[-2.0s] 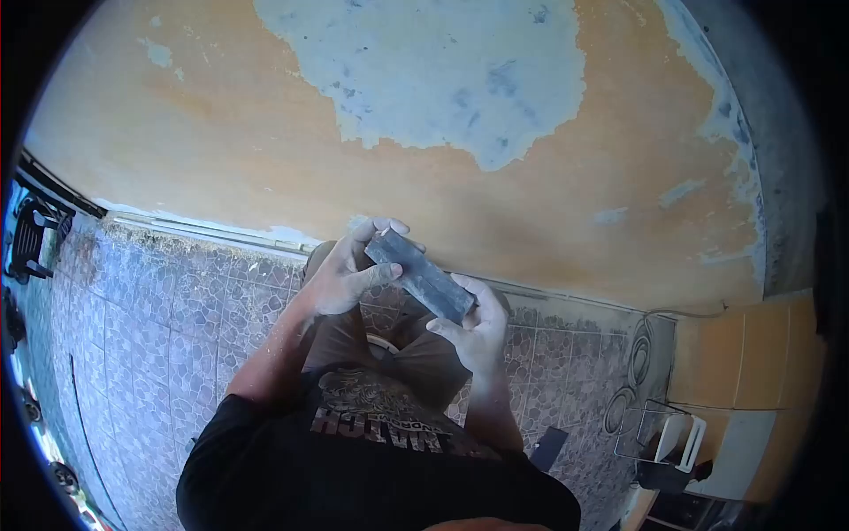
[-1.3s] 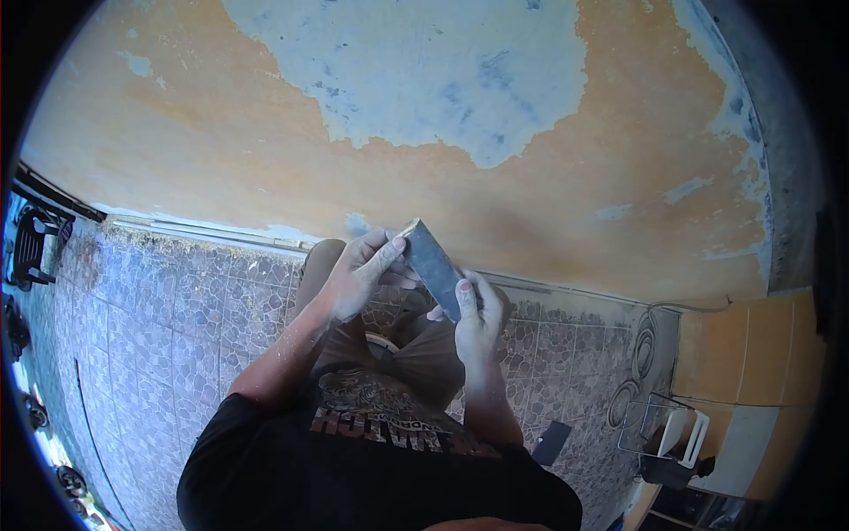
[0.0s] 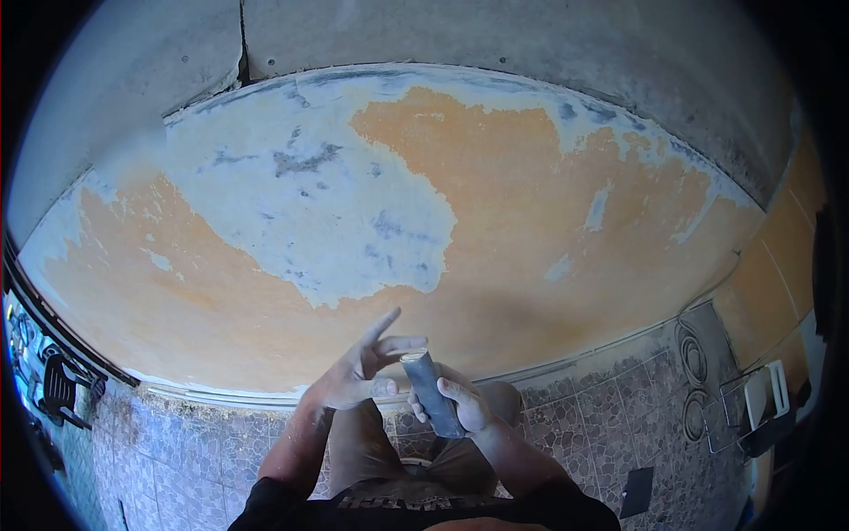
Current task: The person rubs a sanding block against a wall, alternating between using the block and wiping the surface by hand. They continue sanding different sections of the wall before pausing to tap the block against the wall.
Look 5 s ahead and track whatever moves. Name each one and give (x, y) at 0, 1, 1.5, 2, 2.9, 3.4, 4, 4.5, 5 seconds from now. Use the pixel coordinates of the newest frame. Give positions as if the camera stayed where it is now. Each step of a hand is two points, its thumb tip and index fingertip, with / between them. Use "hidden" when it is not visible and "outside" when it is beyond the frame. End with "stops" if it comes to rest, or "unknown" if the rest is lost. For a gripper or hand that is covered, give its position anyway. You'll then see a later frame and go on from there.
gray sanding block: (432, 394) (379, 72) (448, 268) (436, 216) (393, 284) (384, 309) (401, 297) (409, 177) (442, 120)
left hand: (394, 382)/(402, 316) (308, 89)/(299, 65) (314, 83)/(311, 72) (315, 78)/(313, 66) (317, 86)/(315, 72) (310, 94)/(311, 74) (372, 256)/(361, 216) (292, 115)/(248, 70) (275, 199)/(242, 156)
right hand: (442, 379)/(424, 381) (375, 101)/(335, 67) (433, 264)/(442, 243) (413, 214)/(453, 186) (382, 286)/(385, 265) (374, 315)/(371, 298) (391, 293)/(397, 276) (391, 177)/(412, 141) (414, 115)/(456, 79)

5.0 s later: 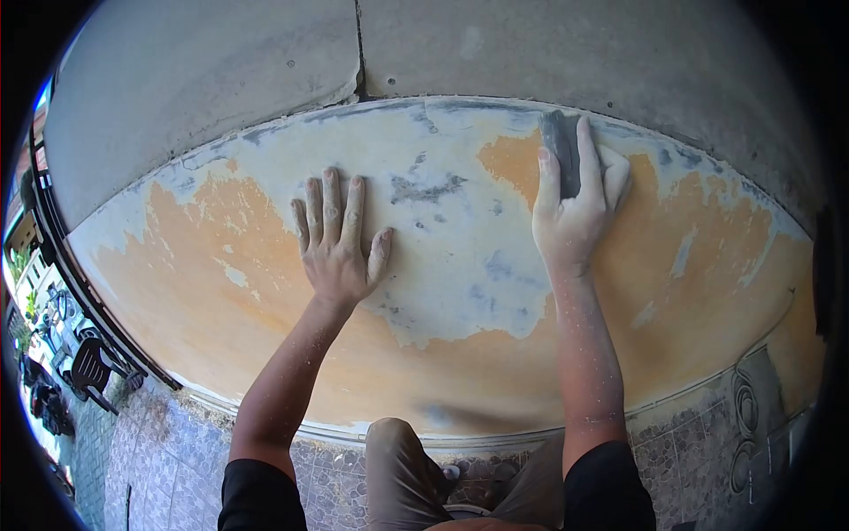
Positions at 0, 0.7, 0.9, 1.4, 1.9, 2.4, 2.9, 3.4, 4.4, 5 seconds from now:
gray sanding block: (565, 162) (511, 170) (426, 221) (575, 205) (540, 255) (479, 300) (491, 343) (511, 318) (571, 166) (545, 182)
left hand: (383, 227)/(350, 177) (318, 165)/(280, 123) (318, 168)/(277, 124) (313, 185)/(275, 142) (334, 164)/(300, 111) (343, 135)/(309, 107) (332, 144)/(305, 106) (332, 145)/(303, 108) (337, 151)/(301, 111) (420, 145)/(378, 96)
right hand: (537, 154)/(578, 122) (482, 171)/(514, 128) (414, 227)/(419, 189) (551, 198)/(589, 180) (516, 254)/(550, 229) (468, 303)/(482, 281) (475, 344)/(497, 329) (491, 315)/(521, 301) (543, 157)/(593, 134) (518, 178)/(564, 148)

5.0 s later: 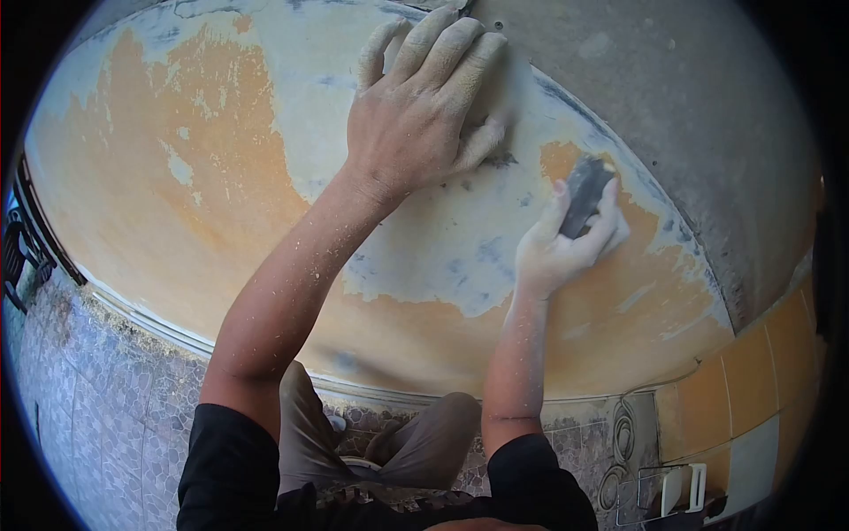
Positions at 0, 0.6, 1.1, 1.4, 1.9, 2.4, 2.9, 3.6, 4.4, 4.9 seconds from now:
gray sanding block: (581, 200) (593, 162) (575, 197) (472, 308) (494, 301) (513, 278) (551, 249) (455, 322) (583, 255) (551, 267)
left hand: (499, 106)/(488, 33) (481, 79)/(480, 29) (491, 78)/(487, 28) (485, 75)/(482, 24) stops
right hand: (558, 183)/(612, 182) (563, 146)/(620, 141) (557, 180)/(618, 180) (459, 297)/(500, 296) (478, 290)/(525, 286) (492, 266)/(540, 263) (530, 236)/(578, 235) (444, 314)/(476, 311) (556, 245)/(594, 245) (533, 255)/(576, 255)

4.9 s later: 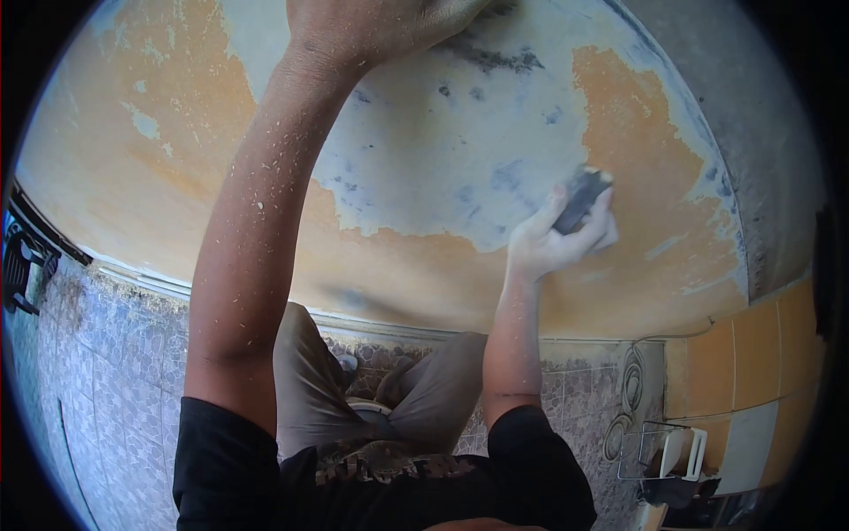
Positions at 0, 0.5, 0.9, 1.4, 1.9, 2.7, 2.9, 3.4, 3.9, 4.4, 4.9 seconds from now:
gray sanding block: (578, 202) (550, 195) (441, 260) (427, 260) (444, 240) (543, 164) (537, 158) (574, 121) (608, 130) (601, 132) (569, 165)
right hand: (558, 185)/(608, 190) (525, 180)/(580, 177) (432, 246)/(463, 239) (406, 249)/(440, 244) (428, 232)/(467, 225) (511, 148)/(581, 138) (506, 142)/(577, 135) (539, 101)/(615, 99) (571, 116)/(631, 121) (570, 110)/(634, 113) (531, 142)/(595, 135)

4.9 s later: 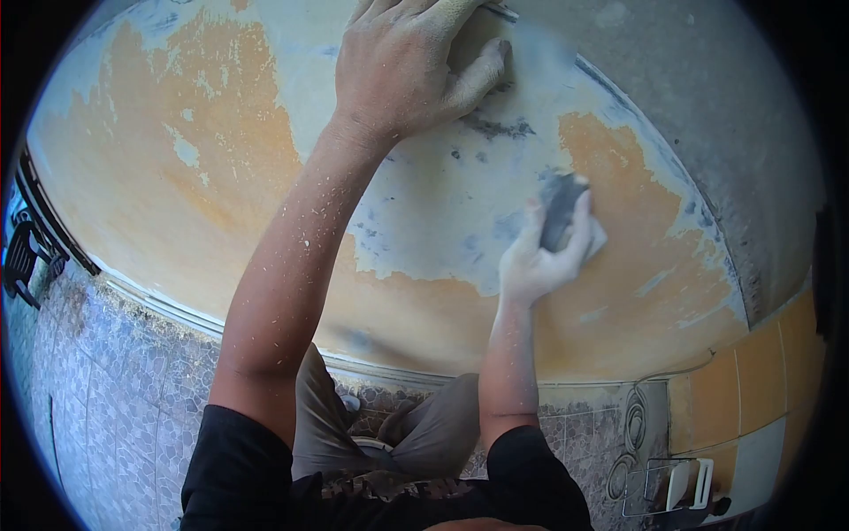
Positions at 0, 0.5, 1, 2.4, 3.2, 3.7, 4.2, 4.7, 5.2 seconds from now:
gray sanding block: (558, 214) (515, 235) (419, 303) (528, 277) (536, 73) (514, 138) (385, 14) (404, 51) (358, 62)
left hand: (493, 38)/outside (491, 39)/outside (490, 51)/outside (539, 291)/(521, 215) (549, 90)/(570, 40) (503, 155)/(553, 126) (409, 15)/outside (431, 56)/outside (405, 79)/(385, 25)
right hand: (526, 195)/(580, 186) (493, 223)/(541, 212) (402, 308)/(428, 283) (664, 227)/(686, 214) (668, 162)/(670, 148) stops

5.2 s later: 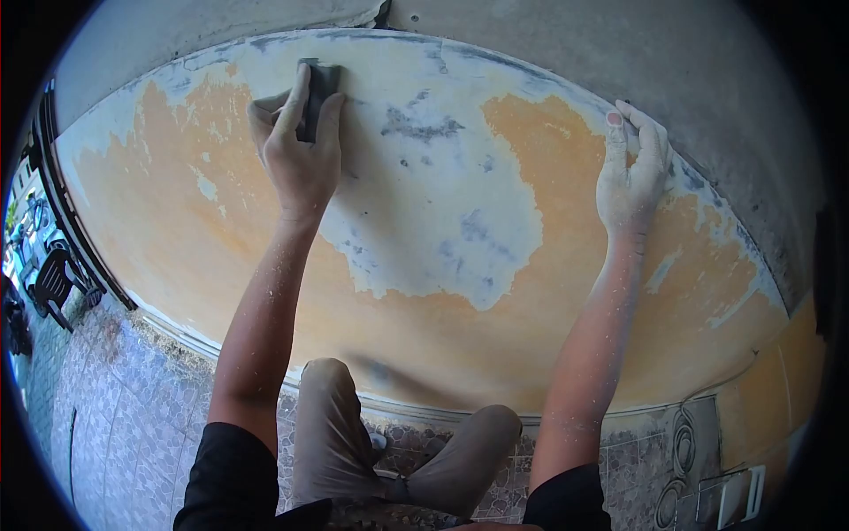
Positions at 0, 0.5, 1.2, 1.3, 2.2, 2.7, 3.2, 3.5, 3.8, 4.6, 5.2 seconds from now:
gray sanding block: (314, 104) (313, 71) (474, 193) (445, 119) (461, 71) (427, 55) (390, 41) (546, 162) (450, 117) (468, 192) (449, 94)
left hand: (355, 110)/(328, 72) (341, 66)/(312, 34) (479, 217)/(529, 202) (439, 141)/(464, 101) (483, 89)/(499, 41) (551, 81)/(546, 82) (406, 62)/(406, 15) (531, 164)/(567, 139) (461, 134)/(471, 89) (464, 209)/(497, 180) (469, 111)/(479, 65)
right hand: (609, 115)/(616, 110) (607, 115)/(617, 109) (609, 108)/(617, 106) (610, 114)/(618, 110) (616, 119)/(623, 113) (652, 113)/(642, 100) (624, 115)/(625, 109) (621, 112)/(622, 109) (613, 118)/(619, 110) stops

